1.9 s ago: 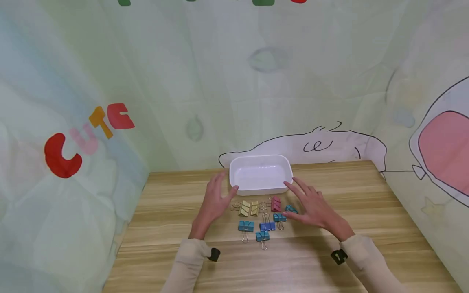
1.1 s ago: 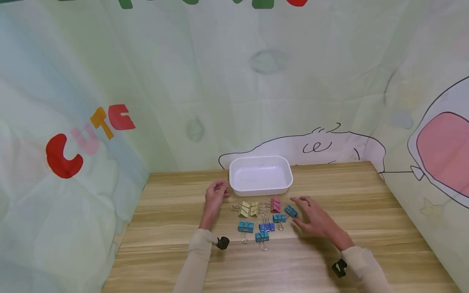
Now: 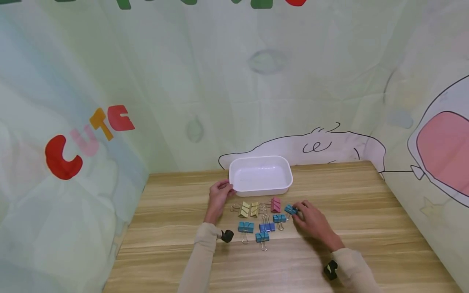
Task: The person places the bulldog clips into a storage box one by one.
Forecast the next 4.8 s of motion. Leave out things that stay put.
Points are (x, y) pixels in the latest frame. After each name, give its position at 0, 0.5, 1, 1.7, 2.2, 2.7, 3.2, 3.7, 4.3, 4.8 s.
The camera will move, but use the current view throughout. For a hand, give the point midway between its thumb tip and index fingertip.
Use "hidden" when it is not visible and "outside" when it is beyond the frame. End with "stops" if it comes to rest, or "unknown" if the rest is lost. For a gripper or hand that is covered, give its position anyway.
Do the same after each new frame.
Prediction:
teal bulldog clip: (291, 210) (293, 209) (291, 195) (272, 170) (268, 185) stops
right hand: (283, 211) (284, 211) (281, 198) (264, 174) (261, 179) (262, 187) (266, 209) (269, 221) stops

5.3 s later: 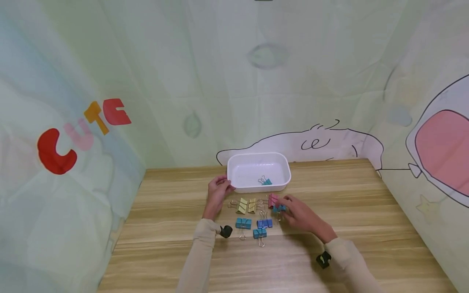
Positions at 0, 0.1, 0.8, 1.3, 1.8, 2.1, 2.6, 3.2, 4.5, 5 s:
teal bulldog clip: (279, 208) (279, 205) (264, 179) (256, 168) (256, 166) (256, 164) (257, 181) stops
right hand: (268, 208) (267, 205) (254, 181) (245, 169) (245, 167) (245, 165) (245, 169) (254, 181) (260, 201) (259, 200)

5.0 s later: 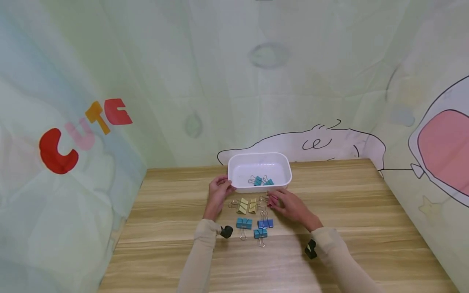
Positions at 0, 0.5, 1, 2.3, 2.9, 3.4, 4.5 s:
pink bulldog clip: (273, 201) (274, 201) (273, 195) (273, 163) (271, 169) stops
right hand: (260, 200) (261, 201) (260, 194) (260, 159) (258, 166) (257, 184) (259, 222)

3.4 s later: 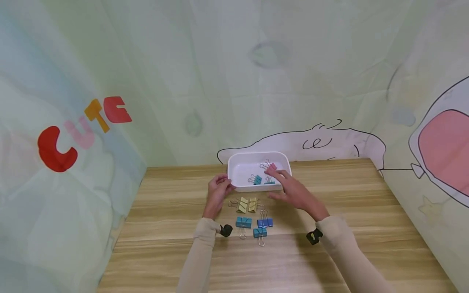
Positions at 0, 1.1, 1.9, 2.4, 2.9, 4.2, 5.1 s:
dark blue bulldog clip: (265, 222) (265, 222) (265, 225) (267, 218) (263, 197) (248, 166) (247, 184)
right hand: (257, 183) (259, 222) (259, 223) (261, 217) (258, 196) (243, 166) (249, 183)

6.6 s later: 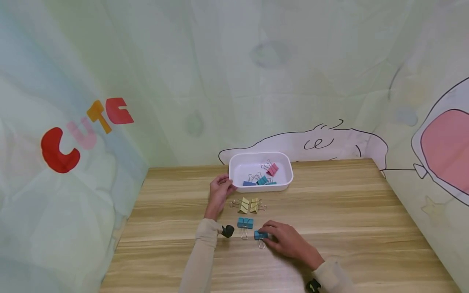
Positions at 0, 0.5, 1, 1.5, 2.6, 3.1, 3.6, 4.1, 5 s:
teal bulldog clip: (261, 235) (260, 231) (266, 210) (274, 181) (282, 161) (280, 179) stops
right hand: (252, 234) (252, 231) (257, 211) (264, 182) (273, 162) (269, 164) (258, 177) (246, 197) (244, 207)

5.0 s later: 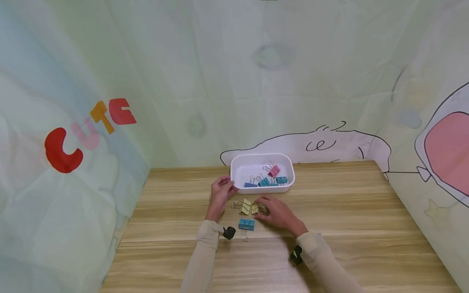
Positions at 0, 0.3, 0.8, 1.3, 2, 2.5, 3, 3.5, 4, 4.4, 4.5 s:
yellow bulldog clip: (255, 208) (255, 209) (256, 208) (255, 195) (267, 167) (269, 164) (261, 183) stops
right hand: (245, 209) (246, 209) (247, 207) (247, 195) (256, 168) (258, 164) (255, 167) (247, 181) (240, 208) (238, 222) (239, 224)

